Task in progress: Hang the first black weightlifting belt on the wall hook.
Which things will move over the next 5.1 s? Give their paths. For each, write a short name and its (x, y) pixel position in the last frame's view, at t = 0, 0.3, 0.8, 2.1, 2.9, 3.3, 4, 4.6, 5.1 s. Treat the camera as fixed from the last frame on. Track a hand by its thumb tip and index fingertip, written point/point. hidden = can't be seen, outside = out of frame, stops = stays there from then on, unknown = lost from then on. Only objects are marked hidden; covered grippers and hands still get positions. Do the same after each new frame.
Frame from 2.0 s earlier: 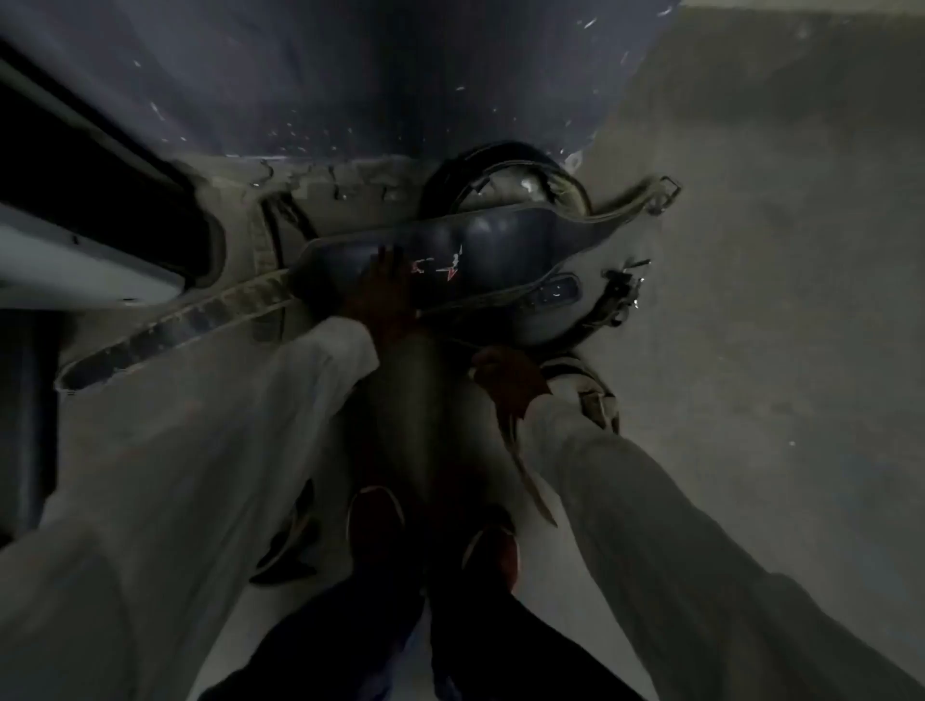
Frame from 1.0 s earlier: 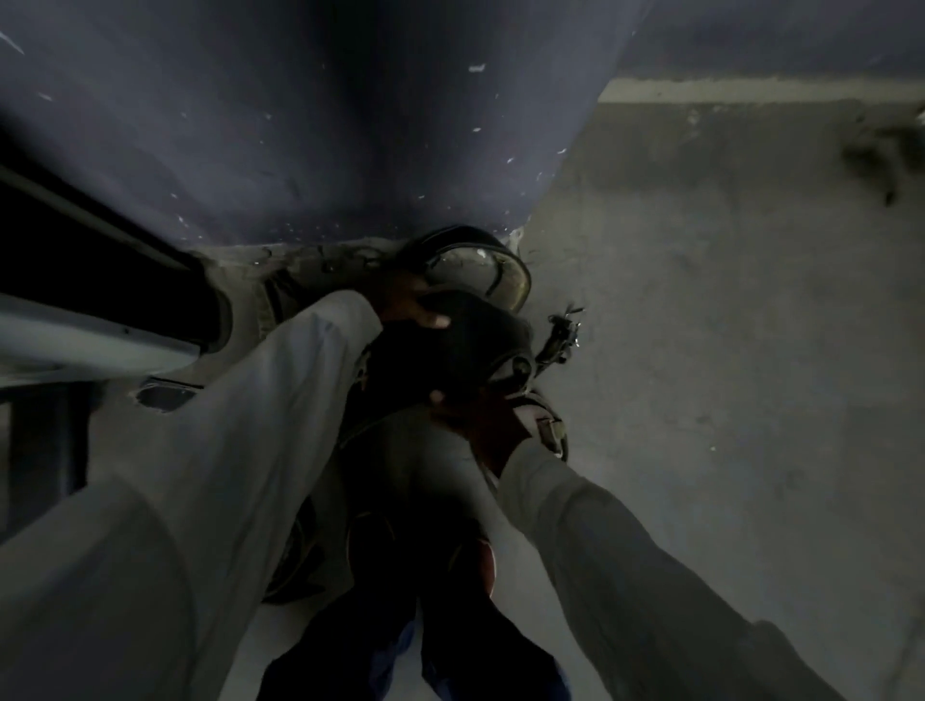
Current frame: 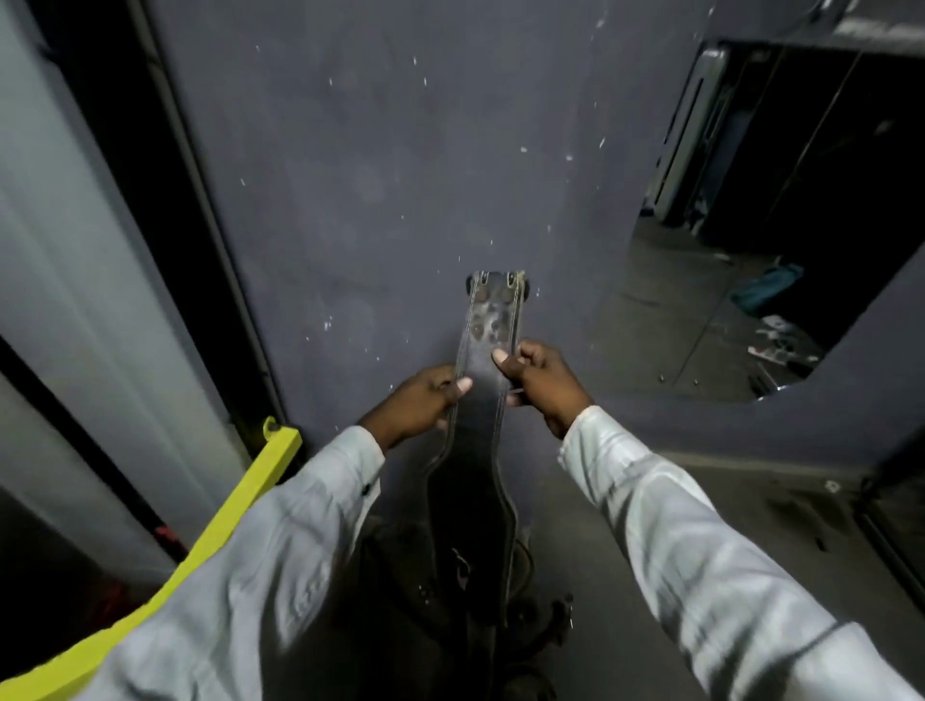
wide black weightlifting belt with red logo: (468, 549) (467, 501) (426, 363) (436, 352) (440, 330) (427, 326) (444, 312) (431, 323) (437, 309)
left hand: (469, 382)/(481, 384) (466, 267)/(477, 246) (461, 16)/(468, 9) outside outside outside (446, 128)/(454, 76) (422, 238)/(429, 186) (406, 330)/(411, 301)
right hand: (496, 355)/(502, 366) (497, 266)/(486, 258) (487, 64)/(490, 106) (458, 208)/(485, 172) (468, 299)/(477, 258) (472, 324)/(467, 311) outside outside outside

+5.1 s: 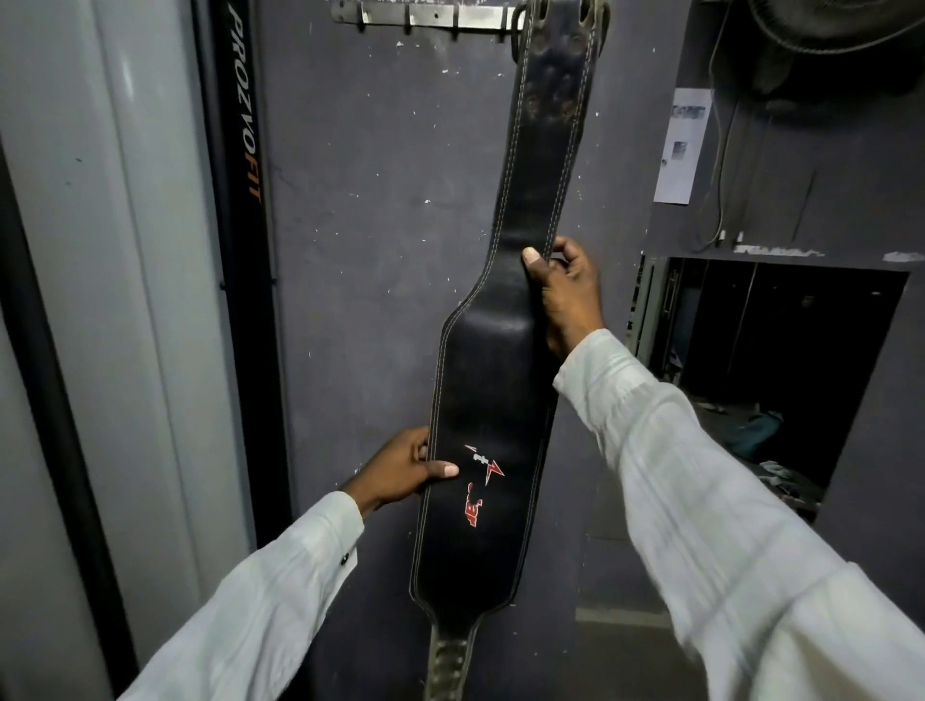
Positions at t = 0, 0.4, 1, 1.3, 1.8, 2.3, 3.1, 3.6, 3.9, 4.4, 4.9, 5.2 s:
wide black weightlifting belt with red logo: (484, 451) (472, 485) (465, 581) (472, 549) (474, 495) (503, 367) (519, 342) (513, 339) (516, 338) (520, 333) (521, 329) (523, 324)
left hand: (456, 469)/(460, 447) (467, 324)/(470, 308) (466, 249)/(451, 247) (463, 251)/(430, 231) (493, 227)/(478, 179) (536, 110)/(520, 63) (543, 111)/(543, 81) (509, 254)/(504, 227) (513, 254)/(499, 231) (508, 305)/(494, 272) (507, 338)/(496, 334) (506, 365)/(498, 359)
right hand: (522, 259)/(529, 248) (499, 311)/(501, 298) (475, 295)/(471, 283) (466, 288)/(483, 255) (495, 253)/(522, 200) (533, 136)/(567, 63) (549, 120)/(561, 93) (536, 262)/(547, 245) (535, 261)/(547, 252) (534, 307)/(545, 301) (532, 350)/(542, 348) (528, 383)/(537, 380)

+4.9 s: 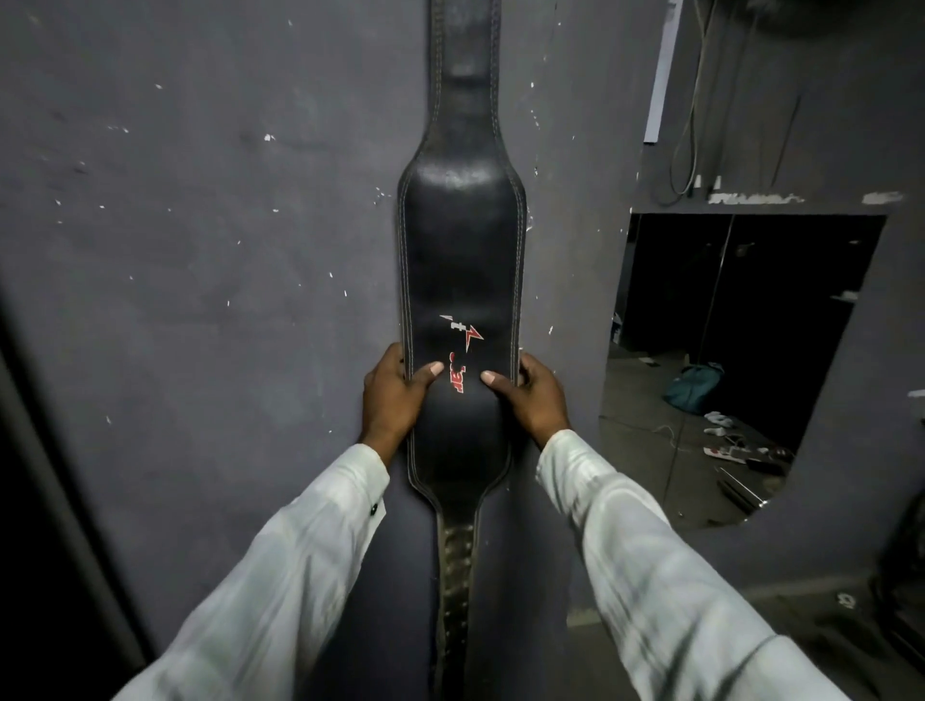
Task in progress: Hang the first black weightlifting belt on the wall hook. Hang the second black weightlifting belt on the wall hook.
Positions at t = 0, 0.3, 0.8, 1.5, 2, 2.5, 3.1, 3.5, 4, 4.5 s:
wide black weightlifting belt with red logo: (461, 321) (462, 313) (450, 652) stops
left hand: (440, 366)/(423, 359) (443, 405)/(431, 393) (403, 562)/(386, 604) outside outside outside outside outside (495, 589)/(500, 521) (430, 400)/(432, 365)
right hand: (482, 380)/(496, 371) (480, 424)/(493, 413) (457, 558)/(489, 557) outside outside outside outside (553, 697)/outside (553, 534)/(550, 521) (479, 377)/(461, 345)

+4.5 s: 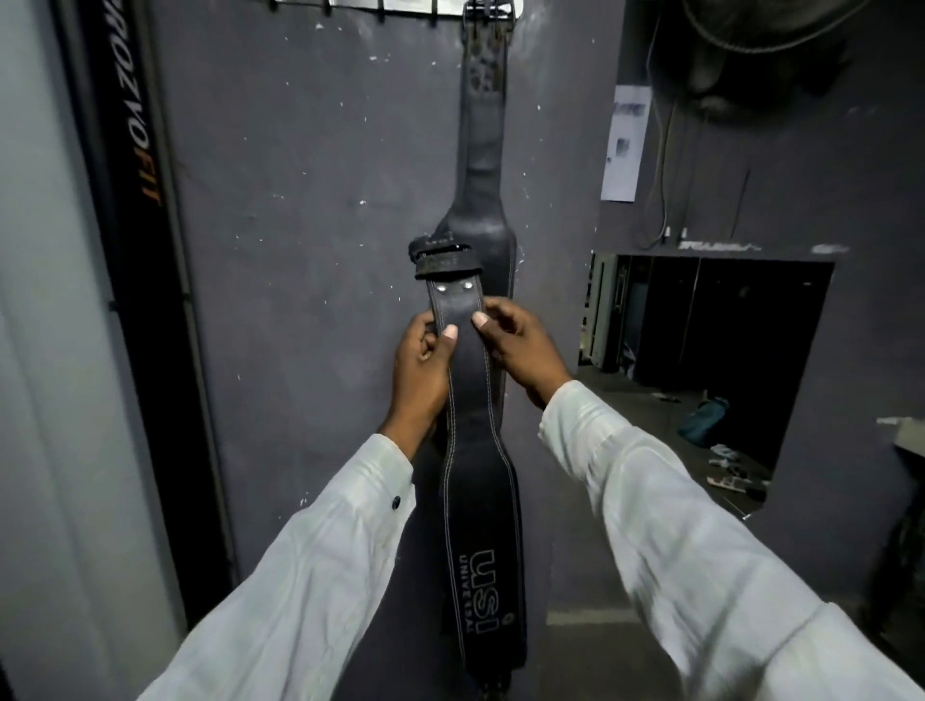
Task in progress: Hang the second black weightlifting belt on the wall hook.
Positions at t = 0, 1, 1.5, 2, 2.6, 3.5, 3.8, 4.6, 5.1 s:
black USI weightlifting belt: (481, 556) (455, 515) (445, 507) (437, 511) (435, 492) (436, 495) (428, 545) (421, 599) (376, 571)
left hand: (453, 330)/(454, 317) (405, 273)/(407, 253) (409, 261)/(411, 242) (435, 268)/(440, 252) (431, 396)/(441, 364) (430, 382)/(438, 386) (435, 328)/(427, 333) (423, 342)/(397, 281) (390, 329)/(358, 263)
right hand: (476, 322)/(469, 309) (445, 419)/(443, 394) (451, 463)/(448, 426) (452, 350)/(451, 318) (462, 312)/(464, 280) (457, 316)/(462, 291) (457, 327)/(456, 316) (445, 327)/(453, 301) (415, 314)/(433, 263)

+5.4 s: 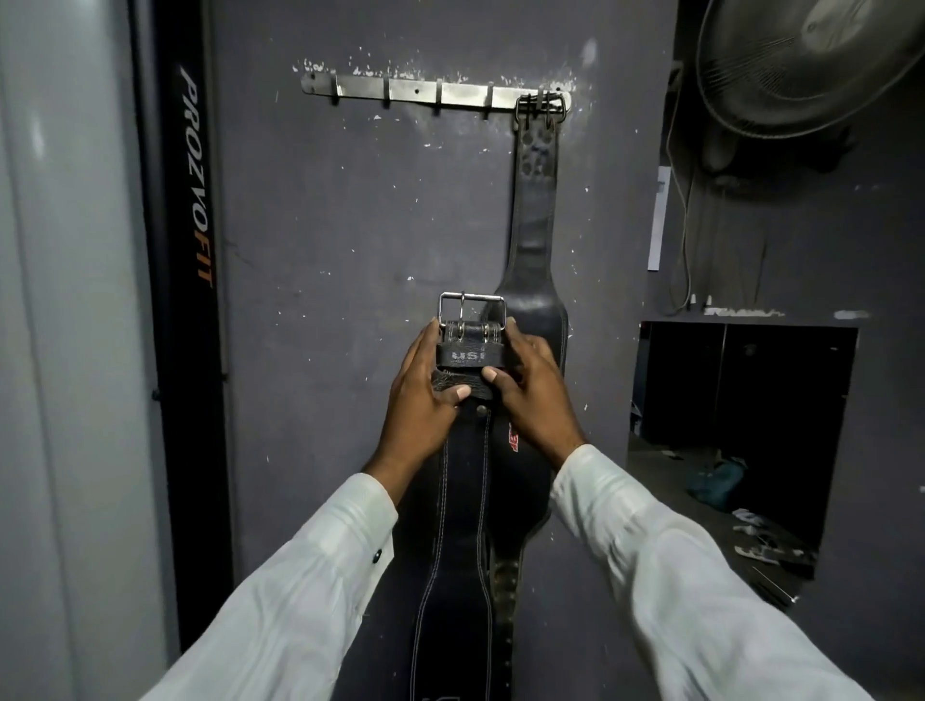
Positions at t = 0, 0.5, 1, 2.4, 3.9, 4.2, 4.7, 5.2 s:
black USI weightlifting belt: (451, 672) (480, 496) (474, 392) (476, 411) (478, 403) (478, 407) (468, 404) (473, 392)
left hand: (461, 391)/(434, 320) (491, 242)/(463, 186) (486, 152)/(479, 117) (473, 356)/(464, 329) (470, 471)/(468, 450) (470, 513)/(470, 492) (465, 501)/(463, 482) (464, 528)/(457, 532)
right hand: (488, 372)/(506, 318) (501, 226)/(518, 188) (498, 131)/(498, 106) (486, 356)/(493, 338) (494, 483)/(493, 466) (487, 507)/(486, 485) (483, 533)/(479, 515) (498, 541)/(499, 538)

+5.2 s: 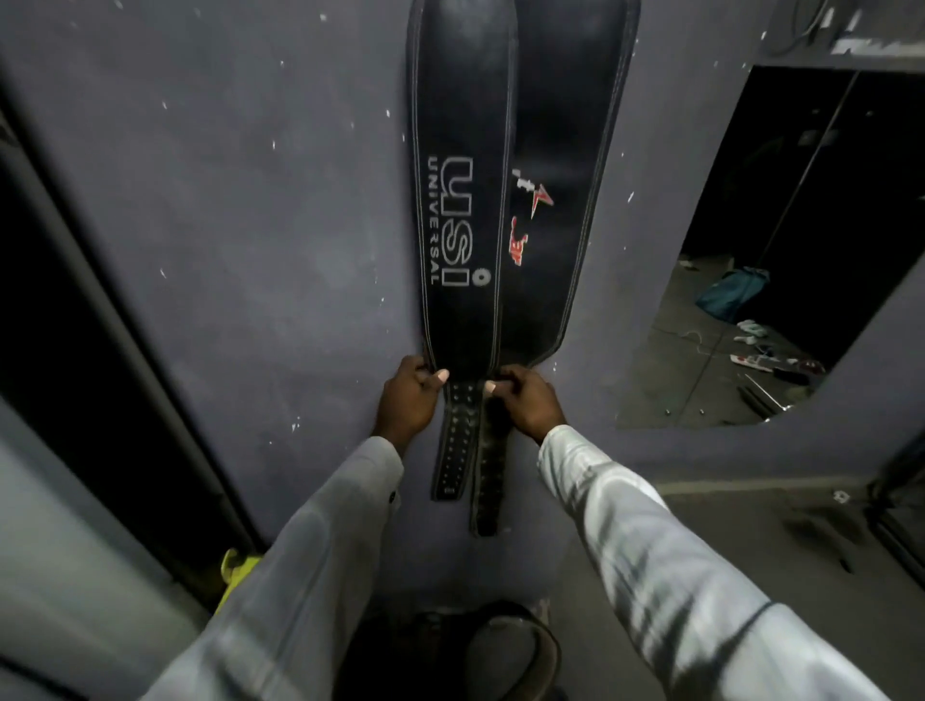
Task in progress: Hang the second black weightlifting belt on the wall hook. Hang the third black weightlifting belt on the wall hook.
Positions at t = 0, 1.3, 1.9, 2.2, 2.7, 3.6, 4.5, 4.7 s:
black USI weightlifting belt: (462, 188) hidden hidden hidden outside stops
black USI weightlifting belt: (520, 643) (520, 643) (526, 654) (524, 691) outside (449, 561) (513, 446) (523, 439)
left hand: (443, 373)/(433, 377) outside (458, 685)/(460, 677) (481, 696)/(494, 694) (470, 634)/(475, 632) (464, 343)/(463, 279) (461, 170)/(437, 68) (464, 163)/(439, 81)
right hand: (486, 387)/(489, 382) outside outside/(514, 699) (490, 667)/(490, 643) (505, 673)/(506, 672) (495, 307)/(491, 293) (507, 309)/(503, 285) (518, 308)/(514, 276)

